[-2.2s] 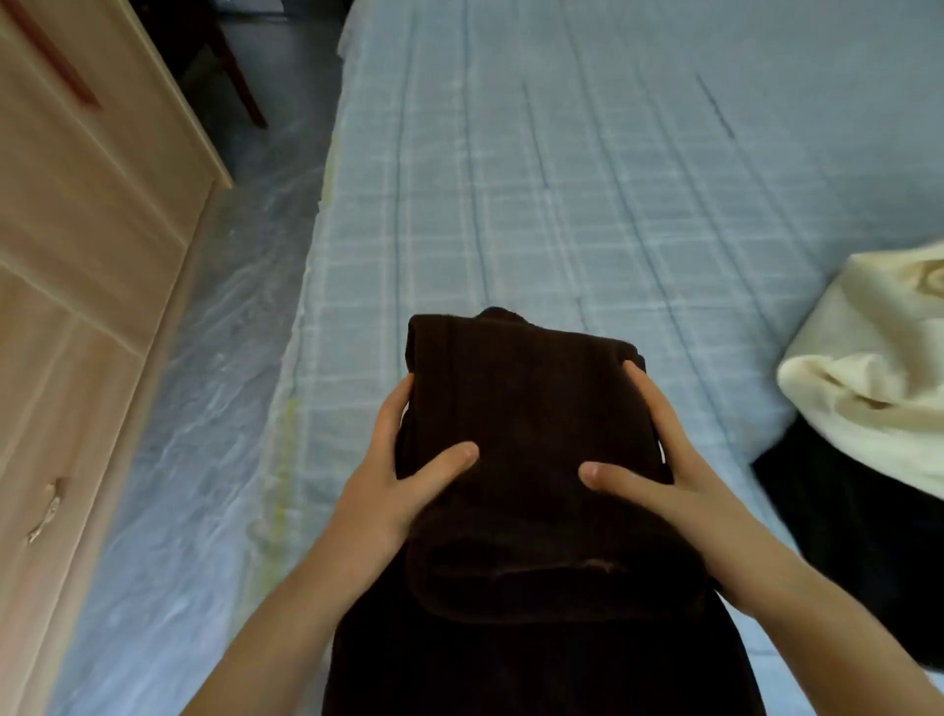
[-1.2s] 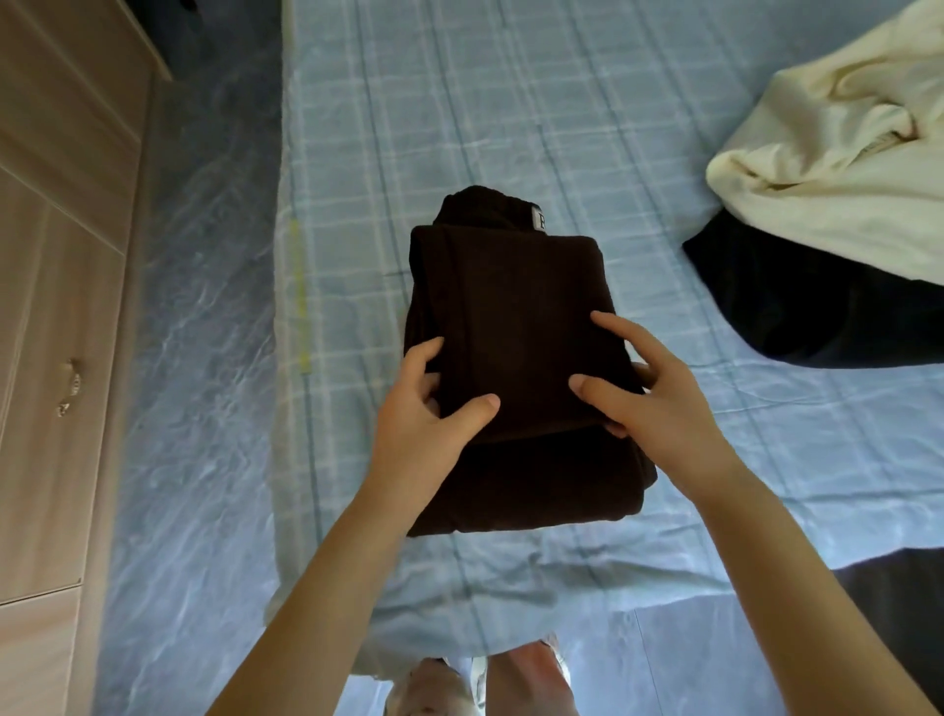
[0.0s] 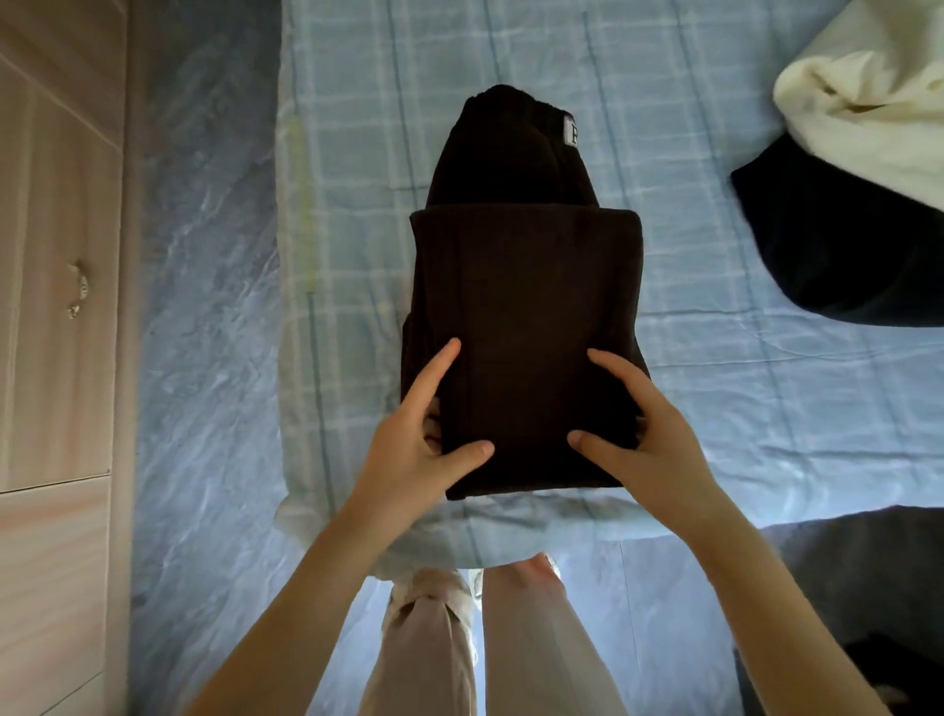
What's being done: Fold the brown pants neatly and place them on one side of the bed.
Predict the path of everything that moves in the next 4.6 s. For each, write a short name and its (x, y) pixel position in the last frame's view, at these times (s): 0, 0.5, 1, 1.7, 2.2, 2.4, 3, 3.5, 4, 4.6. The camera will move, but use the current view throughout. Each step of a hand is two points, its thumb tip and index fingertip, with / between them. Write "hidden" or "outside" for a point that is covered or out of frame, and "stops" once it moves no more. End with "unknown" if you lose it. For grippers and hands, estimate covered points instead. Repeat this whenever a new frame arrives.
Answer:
brown pants: (524, 317) (527, 310) (542, 292) (535, 231) (524, 244) (526, 246) (530, 248) (547, 260) hidden hidden
left hand: (495, 448)/(464, 339) (481, 333)/(432, 234) (482, 189)/(454, 94) (533, 154)/(494, 44) (528, 245)/(484, 164) (532, 317)/(490, 239) (495, 254)/(443, 179) unknown
right hand: (570, 440)/(589, 351) (591, 303)/(632, 229) (612, 208)/(661, 119) (587, 131)/(638, 70) (549, 240)/(585, 174) (542, 295)/(584, 224) (583, 264)/(623, 182) unknown

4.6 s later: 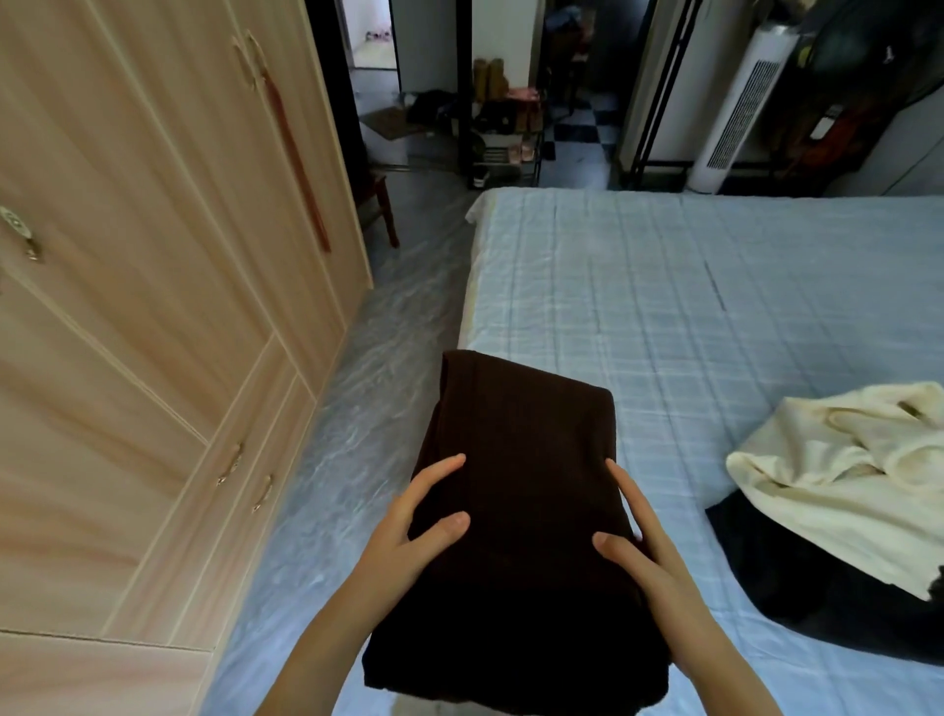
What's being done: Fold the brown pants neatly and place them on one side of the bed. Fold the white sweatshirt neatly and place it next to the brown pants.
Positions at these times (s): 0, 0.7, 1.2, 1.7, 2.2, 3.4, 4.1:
brown pants: (521, 534) (311, 417) (391, 338) (513, 325) (512, 327) (515, 350) (515, 350)
left hand: (467, 512)/(459, 453) (279, 392)/(304, 352) (373, 323)/(398, 298) (497, 310)/(526, 304) (499, 327)/(512, 309) (416, 293)/(426, 283) (142, 505)/(201, 467)
right hand: (594, 542)/(608, 461) (352, 443)/(400, 394) (408, 368)/(448, 337) (495, 345)/(528, 346) (526, 333)/(552, 334) (446, 299)/(467, 295) (182, 542)/(247, 515)

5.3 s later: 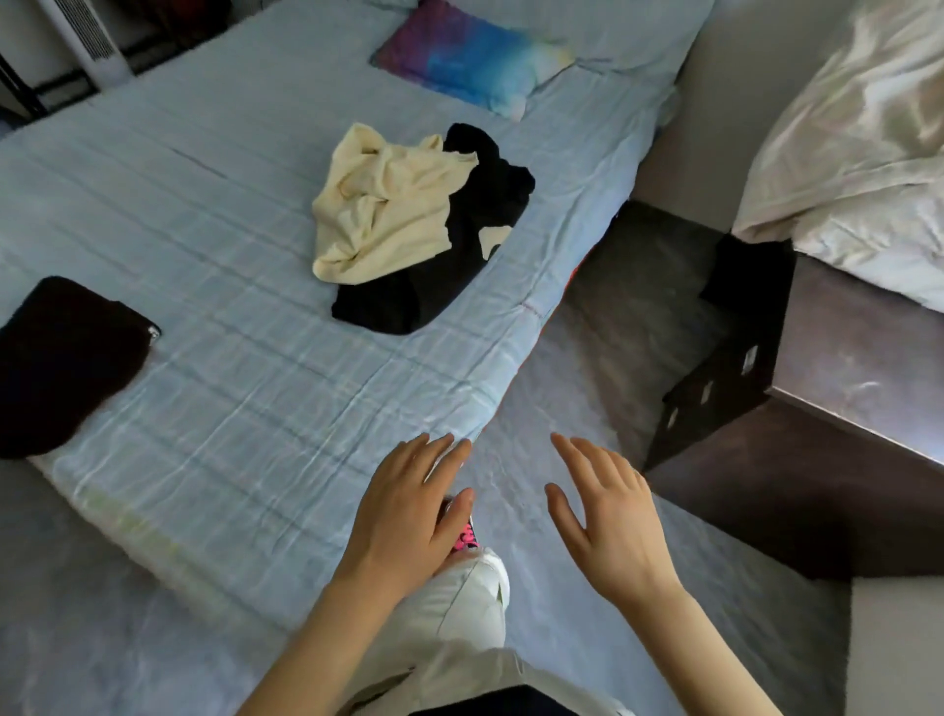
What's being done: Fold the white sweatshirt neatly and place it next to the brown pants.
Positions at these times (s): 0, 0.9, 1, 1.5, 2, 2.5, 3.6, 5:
cream-white hooded sweatshirt: (383, 204) (383, 204) (383, 204) (383, 204) (389, 197) (384, 169) (306, 359) (316, 376)
left hand: (466, 490)/(462, 454) (396, 179)/(382, 191) (396, 165)/(381, 178) (348, 206)/(321, 210) (354, 214)/(334, 216) (359, 203)/(336, 192) (183, 414)/(160, 427) (291, 378)/(268, 378)
right hand: (550, 486)/(559, 438) (451, 160)/(442, 148) (442, 147)/(433, 137) (388, 181)/(373, 162) (395, 186)/(384, 175) (398, 166)/(384, 149) (222, 276)/(212, 270) (291, 352)/(274, 355)

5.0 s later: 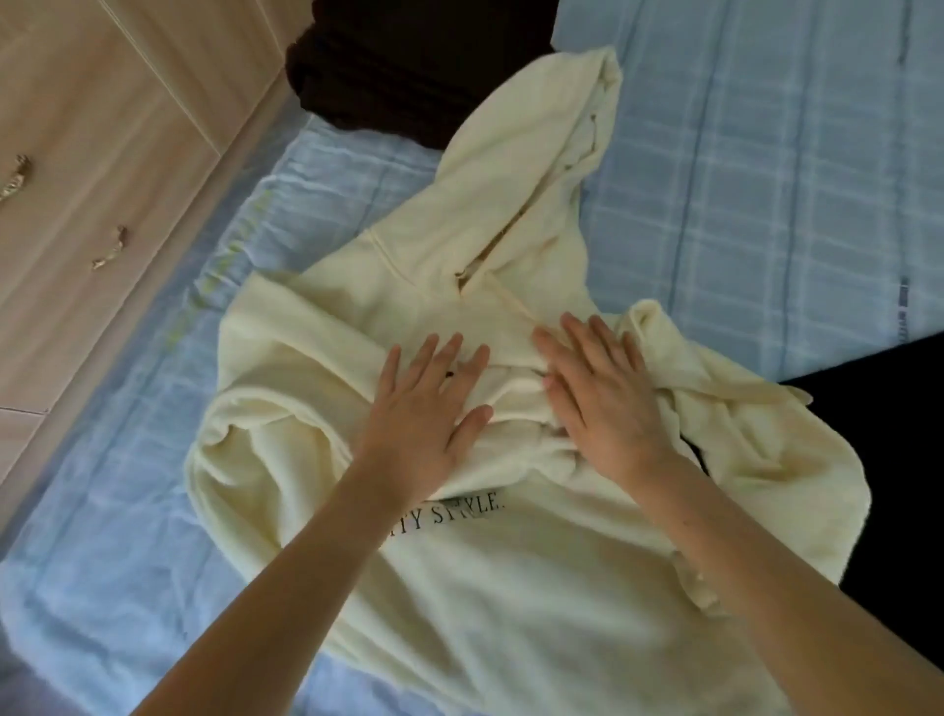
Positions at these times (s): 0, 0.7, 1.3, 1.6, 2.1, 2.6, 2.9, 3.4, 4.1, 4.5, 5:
cream-white hooded sweatshirt: (509, 450) (478, 496) (470, 505) (451, 551) (369, 612) (345, 607) (381, 562) (430, 580) (458, 547) (460, 520) (433, 492)
left hand: (487, 404)/(485, 350) (421, 655)/(441, 586) (389, 678)/(367, 635) outside outside outside/(115, 712) outside/(407, 691) outside/(587, 669) (563, 614)/(580, 548) (505, 514)/(525, 467) (264, 327)/(244, 279)
right hand: (550, 374)/(541, 336) (453, 712)/(465, 634) (504, 667)/(485, 644) (508, 684)/(497, 643) outside outside outside/(616, 663) outside outside/(670, 653) (583, 530)/(592, 469) (490, 464)/(514, 431)

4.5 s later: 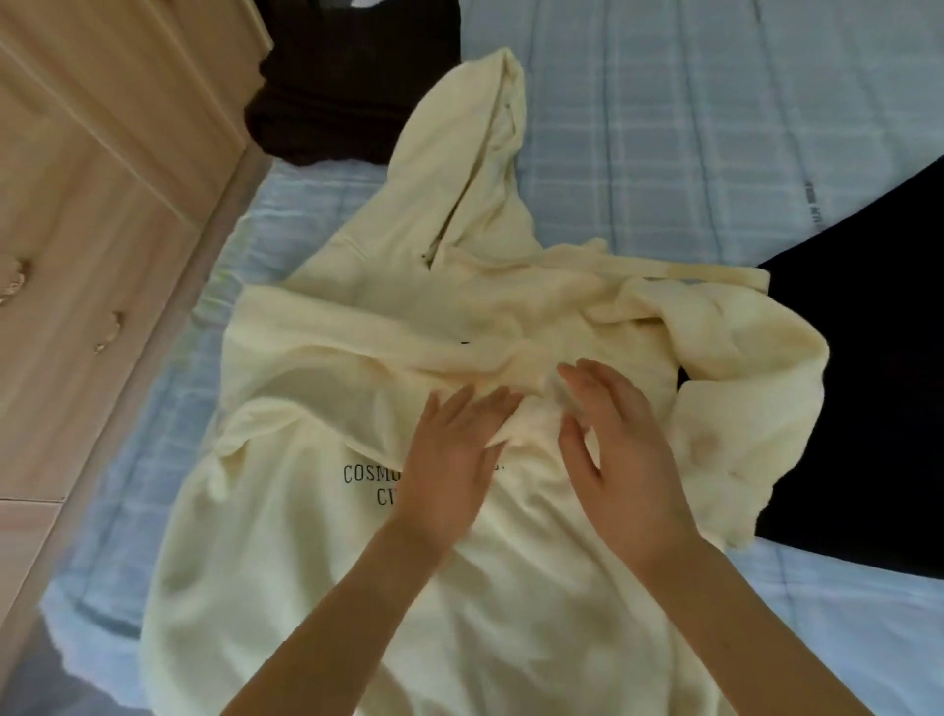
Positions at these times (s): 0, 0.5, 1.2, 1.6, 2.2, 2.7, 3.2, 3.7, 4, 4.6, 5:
cream-white hooded sweatshirt: (465, 443) (437, 431) (407, 423) (427, 440) (441, 422) (467, 431) (422, 444) (438, 444) (439, 437) (466, 427) (460, 426)
left hand: (505, 436)/(515, 394) (263, 325)/(241, 289) (230, 299)/(205, 275) (346, 410)/(357, 365) (625, 392)/(636, 337) (649, 387)/(663, 343) (467, 330)/(466, 320) (600, 312)/(596, 325) (654, 339)/(626, 317) (675, 292)/(656, 285) (662, 284)/(635, 297)
right hand: (571, 417)/(566, 365) (486, 405)/(502, 376) (479, 368)/(496, 345) (446, 425)/(445, 379) (739, 410)/(852, 348) (784, 396)/(766, 352) (647, 362)/(666, 322) (731, 462)/(752, 437) (686, 406)/(694, 394) (752, 362)/(761, 355) (736, 359)/(752, 340)

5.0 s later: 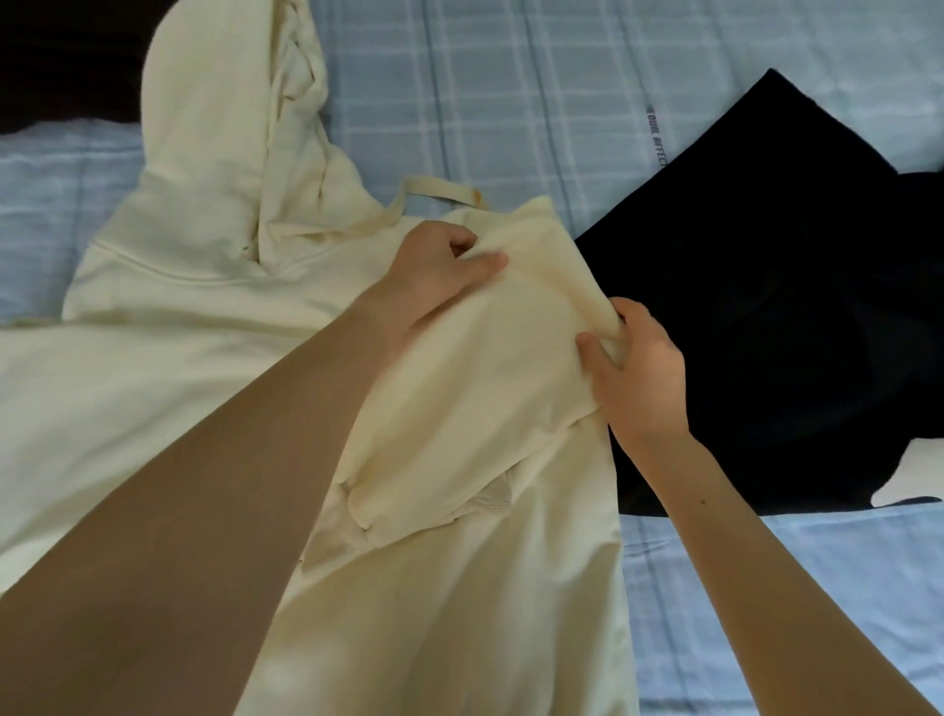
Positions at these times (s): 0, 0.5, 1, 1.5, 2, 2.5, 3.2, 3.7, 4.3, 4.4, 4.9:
cream-white hooded sweatshirt: (302, 458) (316, 458) (320, 454) (319, 475) (308, 471) (290, 470) (311, 476) (275, 566) (263, 628) (263, 628) (302, 501)
left hand: (502, 254)/(477, 271) (437, 274)/(424, 265) (355, 332)/(347, 305) (340, 465)/(322, 450) (116, 449)/(102, 434) (275, 471)/(276, 409) (275, 472)/(278, 408) (341, 648)/(359, 566) outside/(367, 649) (325, 686)/(339, 588) (254, 443)/(248, 385)
right hand: (584, 333)/(600, 306) (580, 334)/(599, 308) (438, 378)/(434, 327) (429, 397)/(436, 341) (384, 418)/(388, 360) (415, 475)/(415, 417) (489, 590)/(478, 526) (548, 705)/(559, 634) outside/(574, 650) (495, 683)/(501, 602) (353, 411)/(342, 357)

